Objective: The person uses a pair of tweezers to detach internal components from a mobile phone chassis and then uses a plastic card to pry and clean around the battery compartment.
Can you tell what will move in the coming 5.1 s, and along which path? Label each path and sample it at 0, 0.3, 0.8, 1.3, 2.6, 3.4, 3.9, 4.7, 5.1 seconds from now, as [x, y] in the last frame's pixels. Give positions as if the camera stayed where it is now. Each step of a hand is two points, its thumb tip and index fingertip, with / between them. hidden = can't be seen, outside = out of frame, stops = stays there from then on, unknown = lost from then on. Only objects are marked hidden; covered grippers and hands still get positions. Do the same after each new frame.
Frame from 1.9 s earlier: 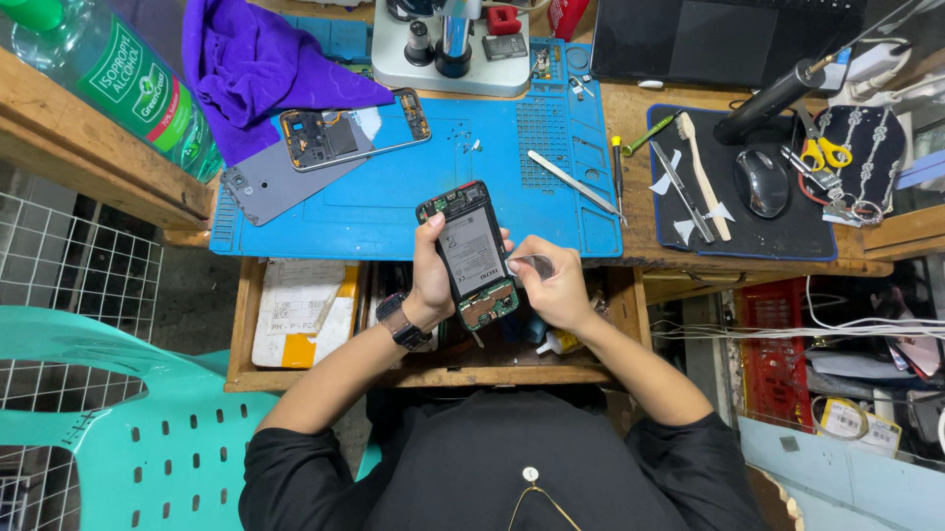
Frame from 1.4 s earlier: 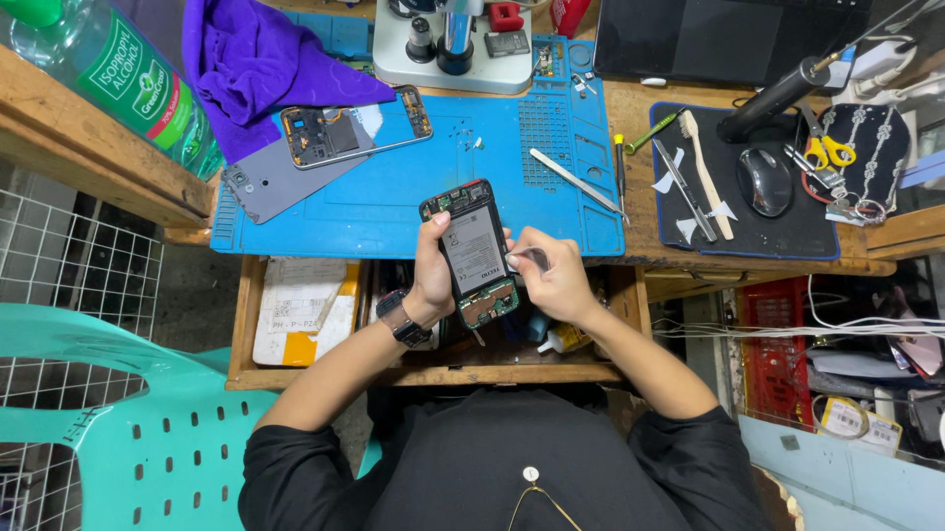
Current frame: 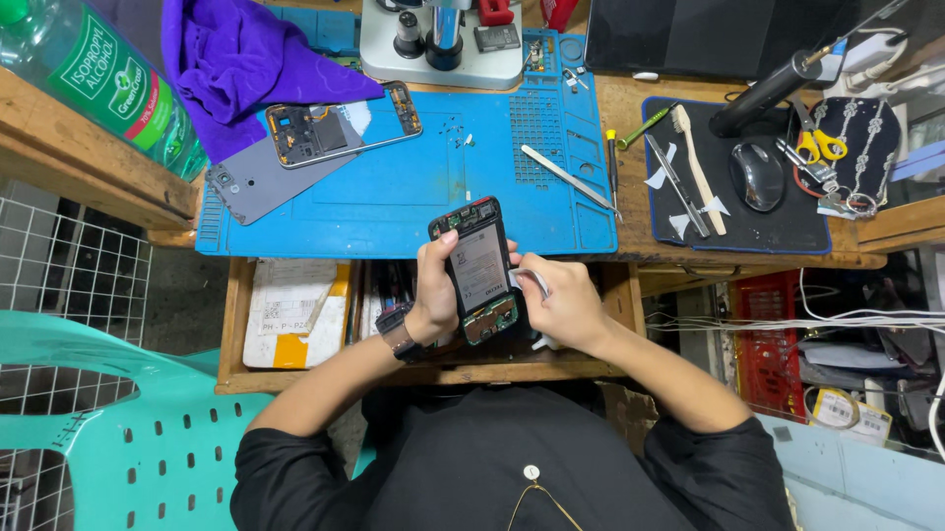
opened phone chassis with exposed battery: [475, 268] [476, 272] [473, 264] [474, 269] [481, 211] [515, 185] [514, 185] [527, 184] [527, 178]
white plastic card with lettering: [529, 280] [529, 278] [530, 272] [532, 276] [577, 175] stops
left hand: [447, 229]/[497, 233] [450, 232]/[495, 235] [440, 226]/[492, 226] [438, 217]/[502, 230] [476, 173]/[484, 158] [537, 237]/[476, 109] [536, 237]/[485, 115] [532, 241]/[503, 117] [531, 229]/[504, 112]
right hand: [520, 277]/[519, 275] [518, 277]/[515, 277] [517, 268]/[516, 274] [521, 275]/[523, 285] [531, 248]/[512, 218] [536, 244]/[530, 209] [534, 245]/[532, 210] [531, 240]/[531, 210] [537, 236]/[533, 205]

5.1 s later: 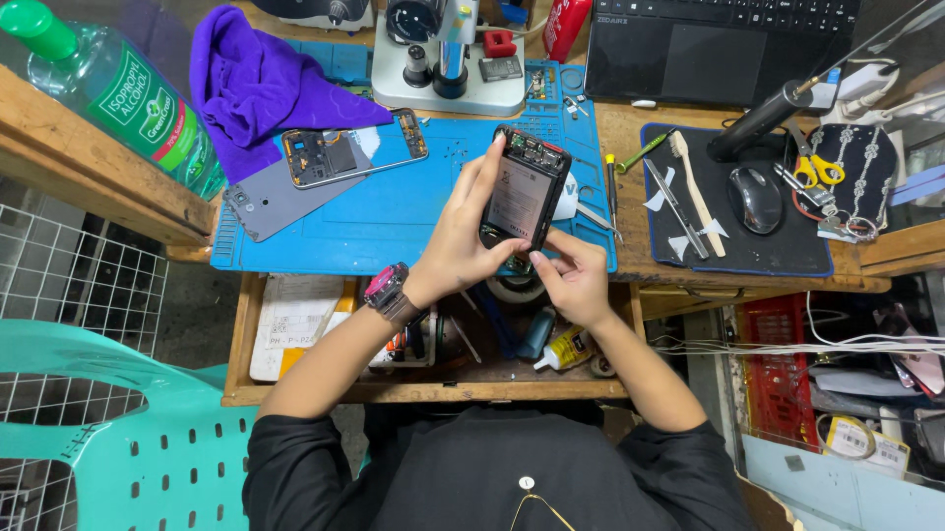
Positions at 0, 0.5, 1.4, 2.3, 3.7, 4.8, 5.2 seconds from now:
opened phone chassis with exposed battery: [524, 198] [533, 203] [524, 212] [526, 217] [510, 236] [500, 262] [505, 288]
left hand: [529, 246]/[501, 136] [500, 231]/[485, 148] [486, 249]/[486, 172] [486, 241]/[488, 197] [494, 237]/[492, 197] [495, 236]/[489, 208] [508, 260]/[509, 233]
right hand: [536, 253]/[531, 223] [551, 238]/[541, 235] [552, 238]/[541, 234] [550, 248]/[542, 236] [535, 268]/[531, 262] [539, 280]/[527, 275] [559, 235]/[557, 212]

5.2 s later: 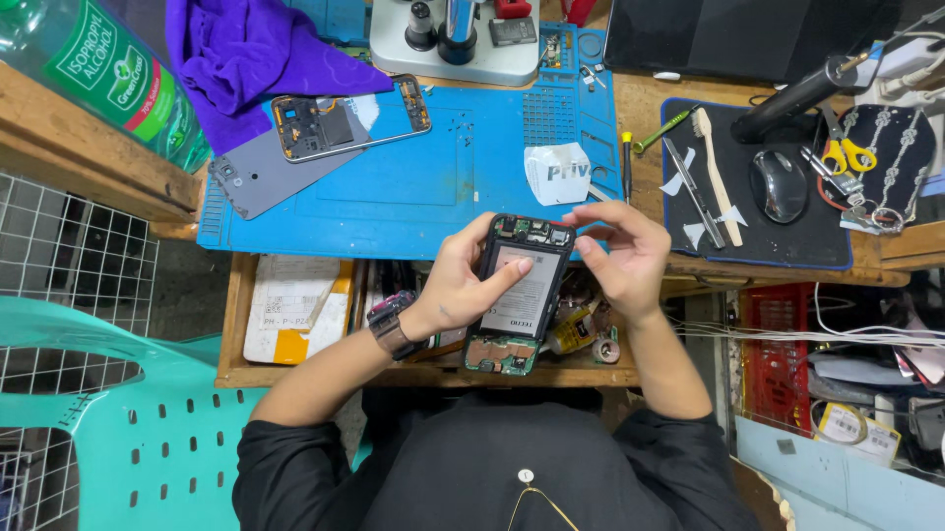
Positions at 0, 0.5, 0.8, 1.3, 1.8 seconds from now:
opened phone chassis with exposed battery: [520, 294] [514, 292] [516, 285] [549, 279] [567, 300]
left hand: [526, 264]/[528, 233] [527, 266]/[528, 240] [528, 267]/[530, 238] [530, 299]/[551, 266] [520, 306]/[557, 291]
right hand: [582, 238]/[581, 213] [558, 244]/[563, 225] [561, 244]/[566, 227] [612, 268]/[613, 248] [582, 320]/[586, 320]

